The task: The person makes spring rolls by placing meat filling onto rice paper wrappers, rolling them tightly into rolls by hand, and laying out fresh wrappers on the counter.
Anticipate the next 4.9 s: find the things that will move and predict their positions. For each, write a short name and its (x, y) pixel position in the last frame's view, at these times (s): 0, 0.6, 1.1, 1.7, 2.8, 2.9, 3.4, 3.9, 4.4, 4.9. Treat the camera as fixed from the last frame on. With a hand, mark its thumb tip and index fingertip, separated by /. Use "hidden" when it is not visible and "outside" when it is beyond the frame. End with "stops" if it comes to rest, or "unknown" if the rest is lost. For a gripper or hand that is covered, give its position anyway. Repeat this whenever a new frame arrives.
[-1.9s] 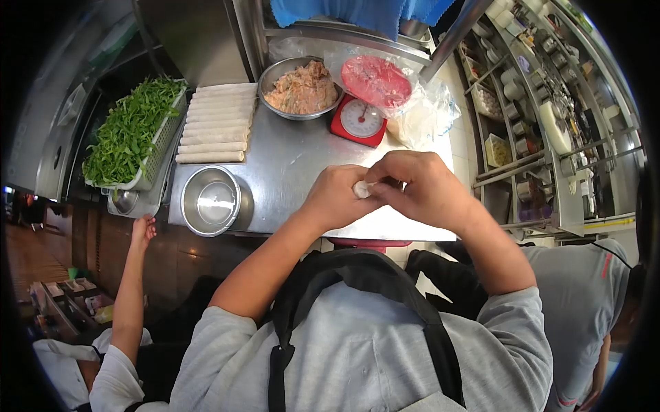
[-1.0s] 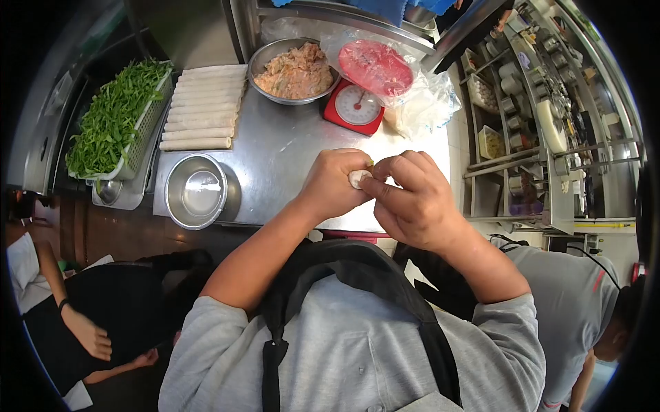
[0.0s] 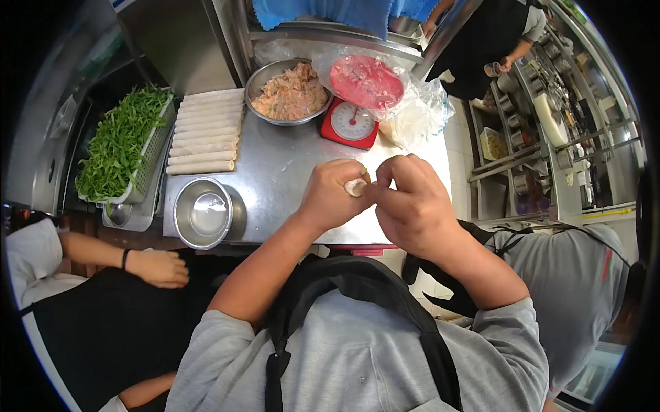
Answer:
rolled spring roll: (356, 187) (342, 180) (329, 192) (330, 210) (308, 215) (312, 215) (312, 213) (320, 204) (316, 207) (334, 197)
left hand: (374, 191)/(362, 185) (340, 129)/(330, 152) (272, 174)/(289, 160) (299, 221)/(287, 197) (299, 221)/(291, 213) (299, 221)/(293, 213) (298, 220)/(293, 213) (297, 206)/(296, 201) (296, 209)/(295, 204) (298, 201)/(294, 191)
right hand: (382, 202)/(366, 193) (366, 222)/(364, 176) (383, 198)/(380, 197) (358, 191)/(360, 174) (321, 209)/(309, 209) (323, 212)/(313, 209) (321, 220)/(311, 213) (328, 218)/(321, 202) (323, 214)/(313, 203) (382, 206)/(379, 189)

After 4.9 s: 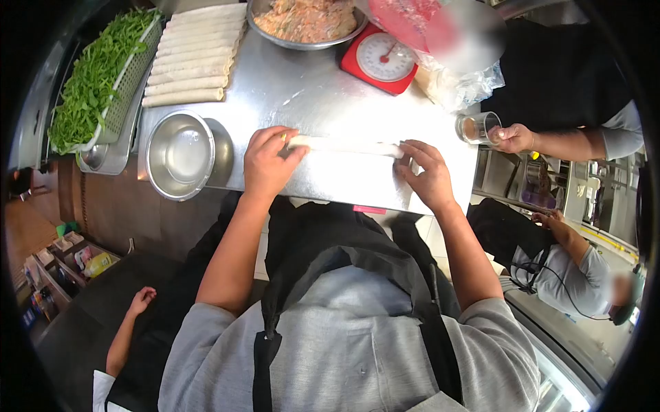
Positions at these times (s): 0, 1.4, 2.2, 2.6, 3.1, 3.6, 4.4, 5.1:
rolled spring roll: (345, 145) (173, 66) (178, 112) (178, 109) stops
left hand: (300, 147)/(296, 133) (150, 94)/(151, 70) (157, 124)/(139, 104) (165, 120)/(140, 90) (159, 120)/(140, 85) (142, 76)/(134, 51) (475, 87)/(461, 58) (496, 111)/(500, 103)
right hand: (402, 168)/(403, 148) (226, 38)/(234, 24) (217, 116)/(234, 102) (208, 115)/(231, 94) (231, 98)/(254, 82) (464, 128)/(461, 138) (485, 132)/(483, 129) (453, 74)/(449, 68)

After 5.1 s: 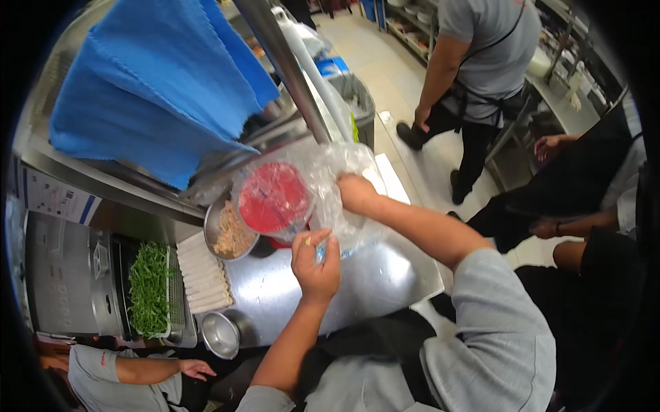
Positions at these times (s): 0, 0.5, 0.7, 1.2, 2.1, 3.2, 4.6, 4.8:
clear plastic bag of wrappers: (348, 198) (347, 191) (347, 194) (356, 196) (379, 211) (377, 191) (369, 170) (352, 168)
round white wrapper sheet: hidden hidden hidden (350, 189) (353, 205) (347, 166) (426, 191) (462, 230)
left hand: (332, 238)/(328, 231) (322, 227)/(316, 220) (311, 231)/(307, 226) (308, 227)/(302, 210) (340, 217)/(324, 210) (368, 213)/(368, 192) (351, 184)/(345, 187) (345, 165)/(340, 171)
right hand: (340, 194)/(337, 189) (347, 201)/(348, 203) (340, 189)/(343, 192) (334, 161)/(336, 159) (338, 184)/(338, 182) (338, 146)/(333, 143) (418, 199)/(406, 174) (457, 240)/(449, 209)

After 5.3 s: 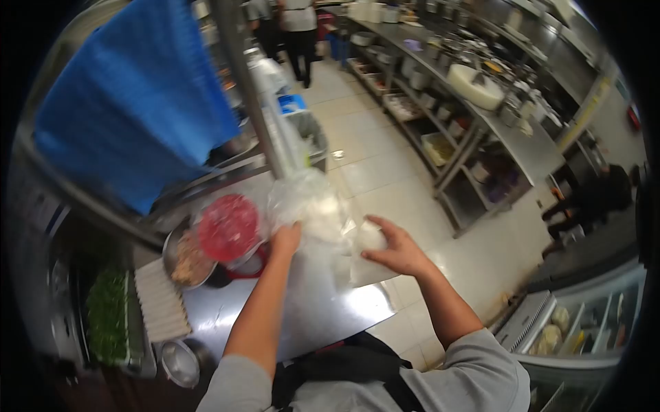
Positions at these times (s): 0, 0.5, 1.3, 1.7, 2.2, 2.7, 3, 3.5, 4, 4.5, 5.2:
clear plastic bag of wrappers: (311, 211) (289, 195) (296, 218) stops
round white wrapper sheet: (366, 252) (352, 251) (326, 247) (233, 279) (206, 319) (299, 320) (286, 347) (250, 323) (279, 320) (256, 300) (262, 319)
left hand: (308, 214)/(296, 225) (314, 236)/(303, 214) (291, 260)/(298, 247) (190, 308)/(187, 301) (169, 345)/(159, 316) (247, 347)/(242, 337) (275, 373)/(264, 347) (206, 356)/(203, 354) (230, 329)/(225, 324) (210, 309)/(201, 296) (247, 371)/(250, 368)
right hand: (370, 246)/(376, 213) (286, 206)/(289, 203) (349, 238)/(335, 241) (264, 291)/(262, 273) (196, 337)/(198, 325) (255, 341)/(256, 332) (269, 374)/(261, 356) (275, 337)/(262, 337) (287, 297)/(289, 291) (264, 290)/(261, 282) (302, 334)/(295, 334)

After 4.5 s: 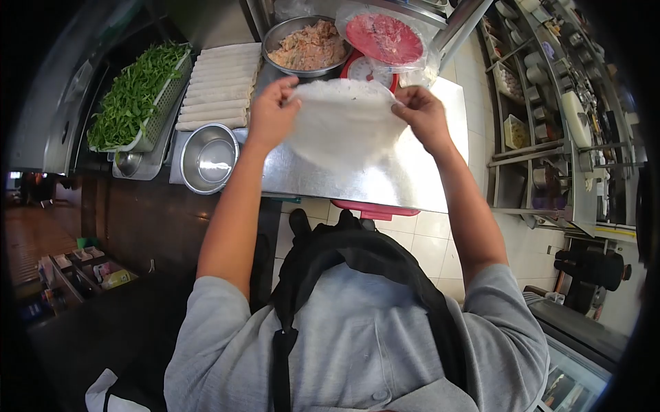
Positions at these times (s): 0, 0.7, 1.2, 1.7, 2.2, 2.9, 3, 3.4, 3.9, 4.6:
round white wrapper sheet: (344, 124) (330, 151) stops
portion of meat filling: hidden hidden (305, 64) (311, 26) (381, 35) (386, 38) stops
left hand: (299, 102)/(297, 85) (289, 201)/(295, 199) (267, 202)/(270, 197) (261, 207)/(263, 202) (280, 205)/(283, 200) (283, 207)/(286, 201) (285, 206)/(288, 201) (291, 210)/(295, 203) (285, 213)/(289, 207) (296, 218)/(299, 211)
right hand: (393, 106)/(395, 97) (384, 180)/(376, 176) (310, 79)/(301, 68) (295, 19)/(306, 25) (376, 36)/(378, 27) (358, 55)/(360, 49) (346, 88)/(348, 79) (348, 120)/(346, 112) (347, 152)/(345, 144) (355, 170)/(355, 165)

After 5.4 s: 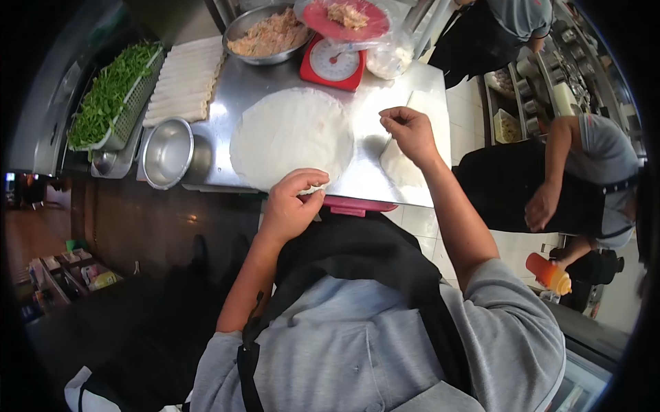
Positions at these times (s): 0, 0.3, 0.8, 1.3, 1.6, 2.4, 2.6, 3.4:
portion of meat filling: (348, 15) (348, 15) (348, 15) (348, 15) (341, 12) outside outside hidden
left hand: (319, 191)/(325, 178) (292, 208)/(293, 196) (276, 208)/(278, 197) (267, 215)/(269, 204) (271, 212)/(270, 201) (265, 220)/(264, 208) (263, 221)/(262, 209) (256, 219)/(256, 206)
right hand: (381, 120)/(379, 117) (367, 122)/(366, 117) (352, 37)/(346, 50) (378, 17)/(399, 9) (336, 20)/(343, 11) outside outside (345, 22)/(346, 4)

